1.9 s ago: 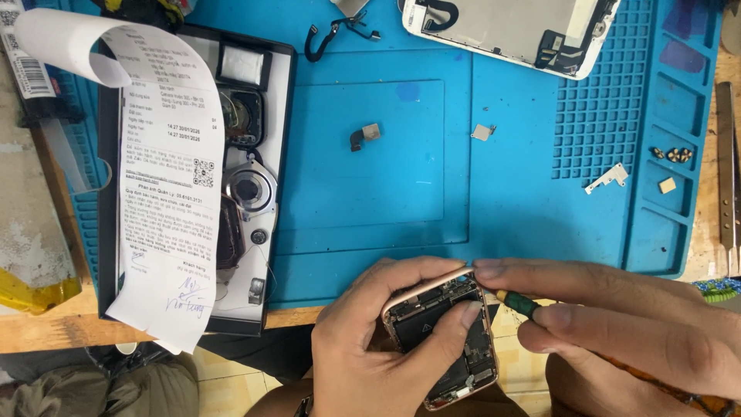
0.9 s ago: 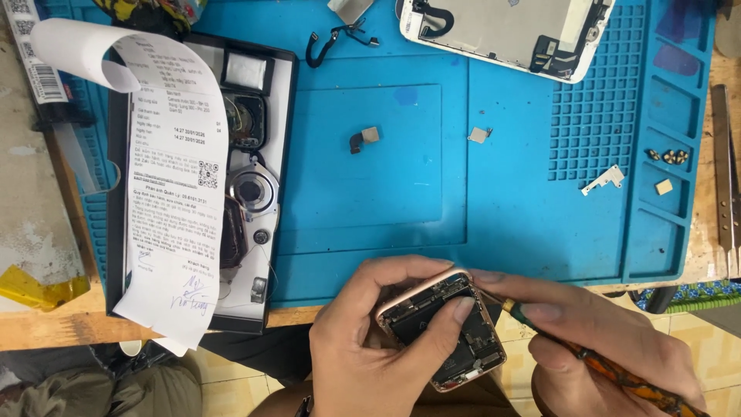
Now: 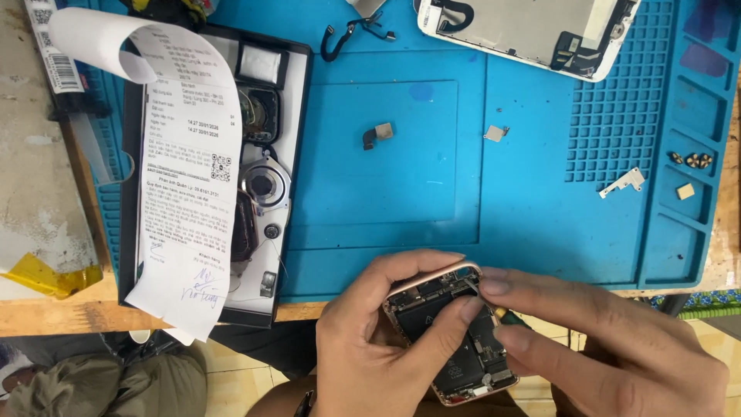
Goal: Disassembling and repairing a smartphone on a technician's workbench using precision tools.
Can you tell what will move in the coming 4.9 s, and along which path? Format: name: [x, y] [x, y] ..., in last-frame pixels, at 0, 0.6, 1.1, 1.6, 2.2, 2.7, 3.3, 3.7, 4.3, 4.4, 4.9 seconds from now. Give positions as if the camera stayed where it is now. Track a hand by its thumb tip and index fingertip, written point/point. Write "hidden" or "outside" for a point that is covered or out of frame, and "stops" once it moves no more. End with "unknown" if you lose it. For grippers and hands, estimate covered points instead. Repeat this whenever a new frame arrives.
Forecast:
rose-gold smartphone chassis: [454, 334] [450, 335] [453, 335] outside [545, 293] [515, 290] [463, 257] [444, 245] [452, 240] stops
craft knife with orange patterned handle: [550, 359] [502, 347] outside outside outside [635, 390] [522, 301] [559, 400] [503, 354] [509, 348] [494, 344]
left hand: [469, 298]/[455, 259] [464, 297]/[451, 255] [469, 313]/[454, 269] unknown
right hand: [514, 371]/[489, 314] [480, 331]/[476, 279] [509, 408]/[498, 347] outside [564, 395]/outside [516, 357]/[621, 376] [517, 322]/[563, 305] [512, 358]/[507, 362] [485, 358]/[431, 308] [490, 356]/[439, 305] [464, 373]/[417, 301]

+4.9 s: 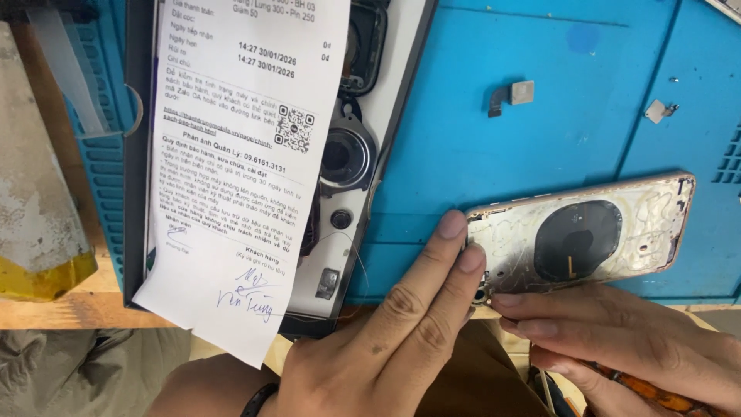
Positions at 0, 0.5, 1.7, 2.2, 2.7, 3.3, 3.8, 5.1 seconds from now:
craft knife with orange patterned handle: [619, 376] hidden [607, 404] [607, 393] [600, 410] outside hidden outside
left hand: [424, 322]/[475, 255] [437, 318]/[473, 255] [454, 313]/[466, 256] [413, 312]/[460, 256] [408, 316]/[461, 256] [424, 324]/[468, 267] [417, 321]/[467, 265] [434, 332]/[482, 265]
right hand: [558, 396]/[514, 312] [522, 413]/[500, 327] [514, 368]/[504, 318] [512, 378]/[493, 313] [479, 389]/[471, 336] [484, 379]/[482, 329] [489, 364]/[476, 348] [481, 363]/[470, 347]

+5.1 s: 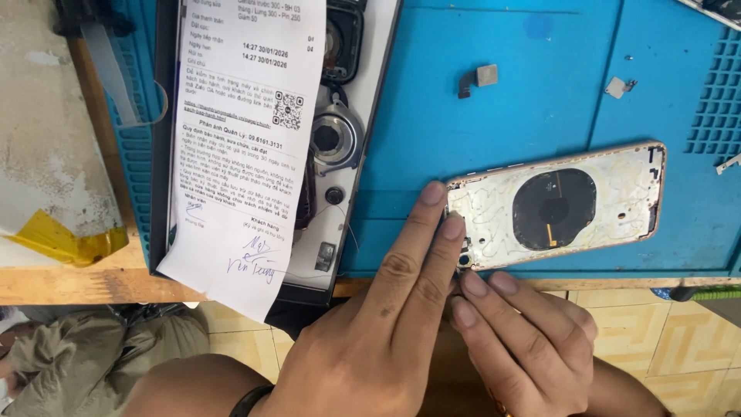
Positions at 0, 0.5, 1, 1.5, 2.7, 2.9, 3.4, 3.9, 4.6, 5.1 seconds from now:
rose-gold smartphone chassis: [553, 207] [553, 207] [553, 207] [553, 207] [553, 207] [553, 207] [559, 212] [543, 198] [573, 171] [576, 172]
craft knife with orange patterned handle: [501, 403] [519, 404] [522, 402] [499, 396] [526, 405] [538, 412] outside outside outside [663, 384]
left hand: [420, 280]/[460, 221] [448, 289]/[472, 224] [469, 260]/[516, 200] [480, 253]/[522, 203] [485, 258]/[524, 212] [483, 257]/[526, 214] [489, 284]/[551, 238] [501, 325]/[584, 269] [597, 294]/[633, 217] [564, 282]/[616, 228]
right hand: [472, 321]/[461, 307] [476, 319]/[472, 305] [496, 315]/[472, 302] [486, 315]/[465, 299] [499, 345]/[468, 304] [507, 351]/[470, 306] outside/[724, 334] outside [727, 380]/[710, 317] [573, 358]/[578, 310]

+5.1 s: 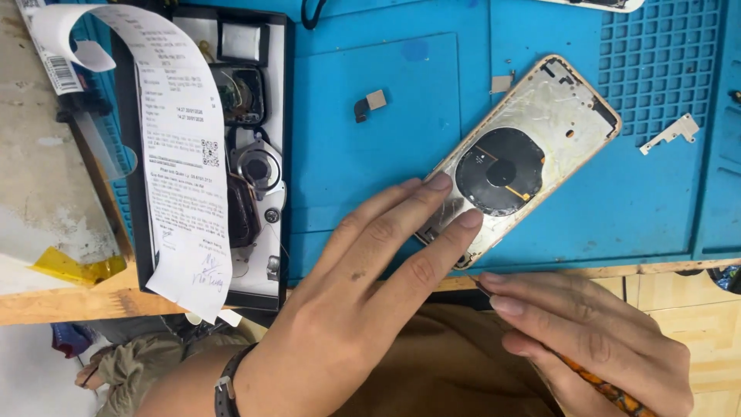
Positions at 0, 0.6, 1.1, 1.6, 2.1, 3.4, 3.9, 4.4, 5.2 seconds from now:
craft knife with orange patterned handle: [575, 367] [549, 378] [509, 340] [546, 416] [591, 373] [555, 361] [564, 352] [519, 351] [593, 395]
left hand: [446, 272]/[475, 220] [445, 261]/[467, 205] [450, 259]/[475, 209] [485, 260]/[495, 230] [499, 270]/[502, 233] [455, 263]/[453, 224] [458, 269]/[455, 225] [468, 278]/[473, 226] [502, 278]/[501, 232]
right hand: [501, 346]/[494, 300] [478, 324]/[475, 293] [508, 334]/[477, 306] [522, 388]/[480, 315] [516, 349]/[526, 312] [505, 349]/[480, 292] [507, 348]/[477, 285] [488, 326]/[487, 304] [560, 391]/[503, 308]

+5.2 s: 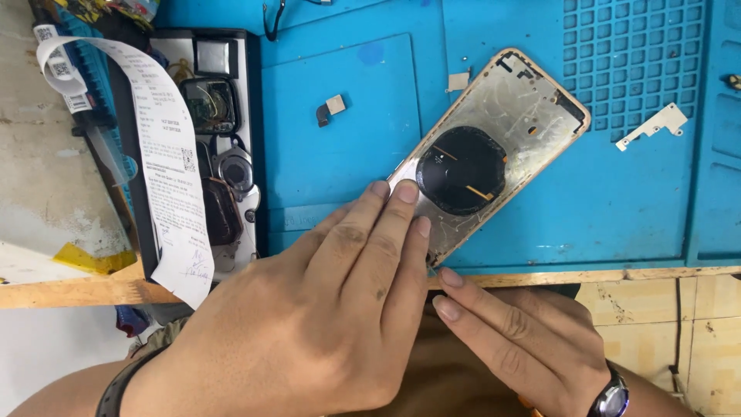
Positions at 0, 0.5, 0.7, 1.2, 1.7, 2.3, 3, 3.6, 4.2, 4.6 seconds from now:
craft knife with orange patterned handle: [523, 400] [527, 354] [523, 352] [525, 344] [507, 365] hidden hidden [562, 333] [526, 349] [498, 361]
left hand: [412, 270]/[423, 222] [406, 285]/[422, 222] [405, 286]/[422, 220] [404, 290]/[419, 225] [397, 292]/[419, 225] [403, 262]/[425, 215] [414, 264]/[428, 215] [378, 261]/[402, 209] [369, 239]/[380, 194] [374, 249]/[379, 203]
right hand: [485, 393]/[446, 303] [456, 331]/[453, 281] [460, 334]/[455, 282] [463, 334]/[450, 280] [459, 332]/[440, 284] [481, 383]/[444, 300] [485, 368]/[447, 300] [503, 350]/[453, 267] unknown

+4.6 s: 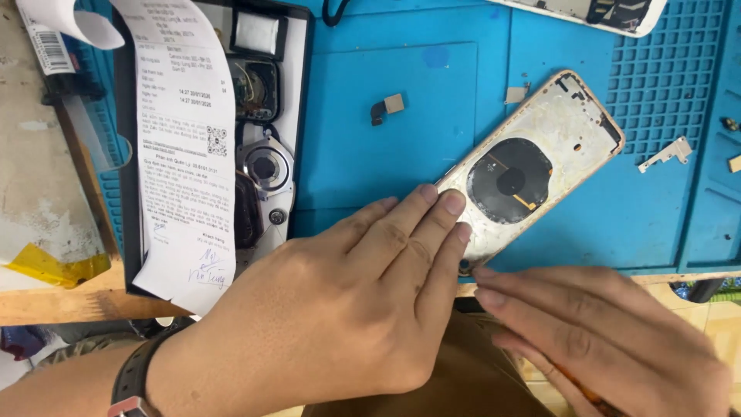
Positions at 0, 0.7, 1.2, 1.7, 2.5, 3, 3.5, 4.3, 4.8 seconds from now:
craft knife with orange patterned handle: [567, 376] [520, 356] [564, 396] [572, 396] hidden hidden [594, 343] [511, 407] outside
left hand: [455, 273]/[461, 228] [482, 302]/[478, 228] [497, 285]/[501, 231] [506, 295]/[508, 232] [495, 288]/[493, 229] [466, 282]/[470, 226] [459, 279]/[466, 233] [464, 257]/[510, 224] [451, 251]/[509, 223]
right hand: [489, 361]/[475, 292] [492, 337]/[480, 306] [537, 362]/[491, 308] [546, 374]/[493, 308] unknown

